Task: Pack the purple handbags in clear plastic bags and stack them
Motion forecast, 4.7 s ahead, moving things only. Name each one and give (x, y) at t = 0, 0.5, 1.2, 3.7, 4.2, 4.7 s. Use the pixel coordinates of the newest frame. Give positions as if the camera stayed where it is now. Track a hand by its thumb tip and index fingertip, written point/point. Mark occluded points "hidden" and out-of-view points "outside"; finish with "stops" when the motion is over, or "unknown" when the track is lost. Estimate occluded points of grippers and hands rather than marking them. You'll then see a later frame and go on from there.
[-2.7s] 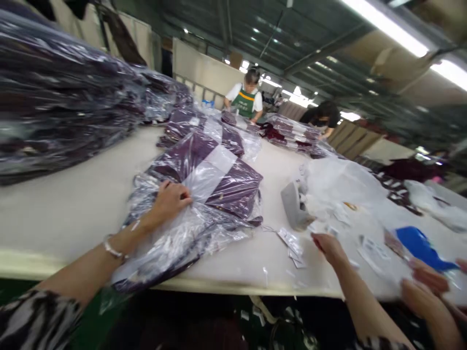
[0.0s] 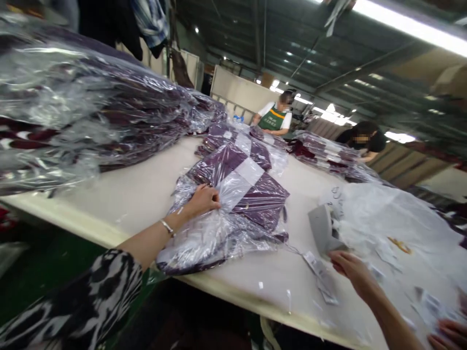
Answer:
purple handbag in clear plastic bag: (226, 202) (223, 200) (223, 200) (236, 140) stops
purple handbag in clear plastic bag: (80, 66) (80, 66) (80, 66) (80, 66) (80, 66) (63, 61)
left hand: (219, 204)/(217, 204) (216, 203)/(216, 201) (206, 201)/(213, 196) (209, 128)/(207, 132) (208, 124)/(208, 107) (147, 77)/(149, 78)
right hand: (316, 242)/(320, 248) (217, 209)/(220, 210) (215, 207)/(221, 199) (263, 157)/(257, 150) (257, 168)/(255, 160) (244, 185)/(243, 179)

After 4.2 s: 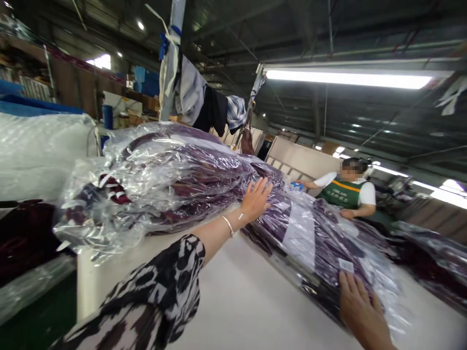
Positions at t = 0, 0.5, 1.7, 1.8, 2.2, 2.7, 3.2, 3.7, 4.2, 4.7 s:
purple handbag in clear plastic bag: (179, 146) (178, 145) outside outside outside outside stops
left hand: (269, 203)/(273, 186) (223, 161)/(225, 161) (221, 334)/(208, 317) outside/(210, 336) (241, 334)/(231, 314) outside outside unknown
right hand: (346, 300)/(338, 275) (319, 336)/(315, 310) unknown

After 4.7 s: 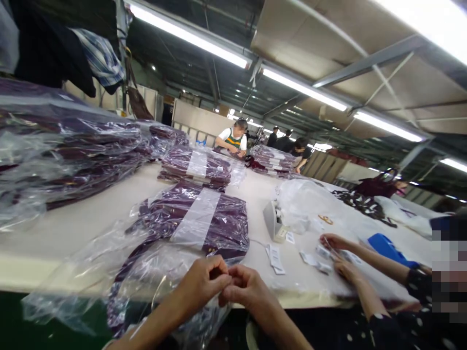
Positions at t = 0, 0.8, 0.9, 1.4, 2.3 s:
left hand: (228, 277)/(224, 282) (218, 276)/(218, 276) (221, 270)/(219, 269) outside (213, 287)/(224, 278)
right hand: (223, 294)/(223, 285) (215, 294)/(217, 297) (216, 294)/(219, 298) (238, 290)/(234, 305) (182, 291)/(181, 304)

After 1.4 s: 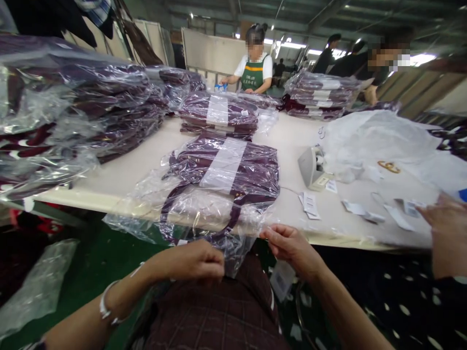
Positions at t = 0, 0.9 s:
white hang tag with string: (282, 279) (214, 287)
left hand: (225, 268)/(216, 275) (234, 228)/(247, 220)
right hand: (264, 230)/(260, 240) (207, 227)/(209, 235)

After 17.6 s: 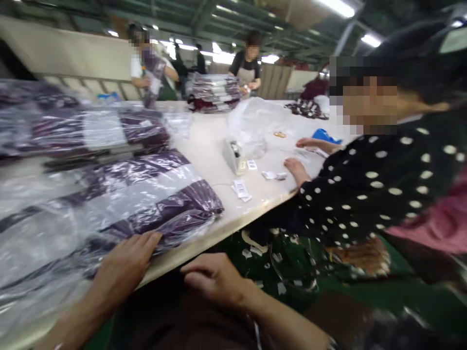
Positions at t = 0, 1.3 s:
purple handbag in clear plastic bag: (120, 206) (116, 228)
left hand: (147, 253)/(161, 240) outside
right hand: (179, 282)/(174, 273) (186, 192)/(197, 194)

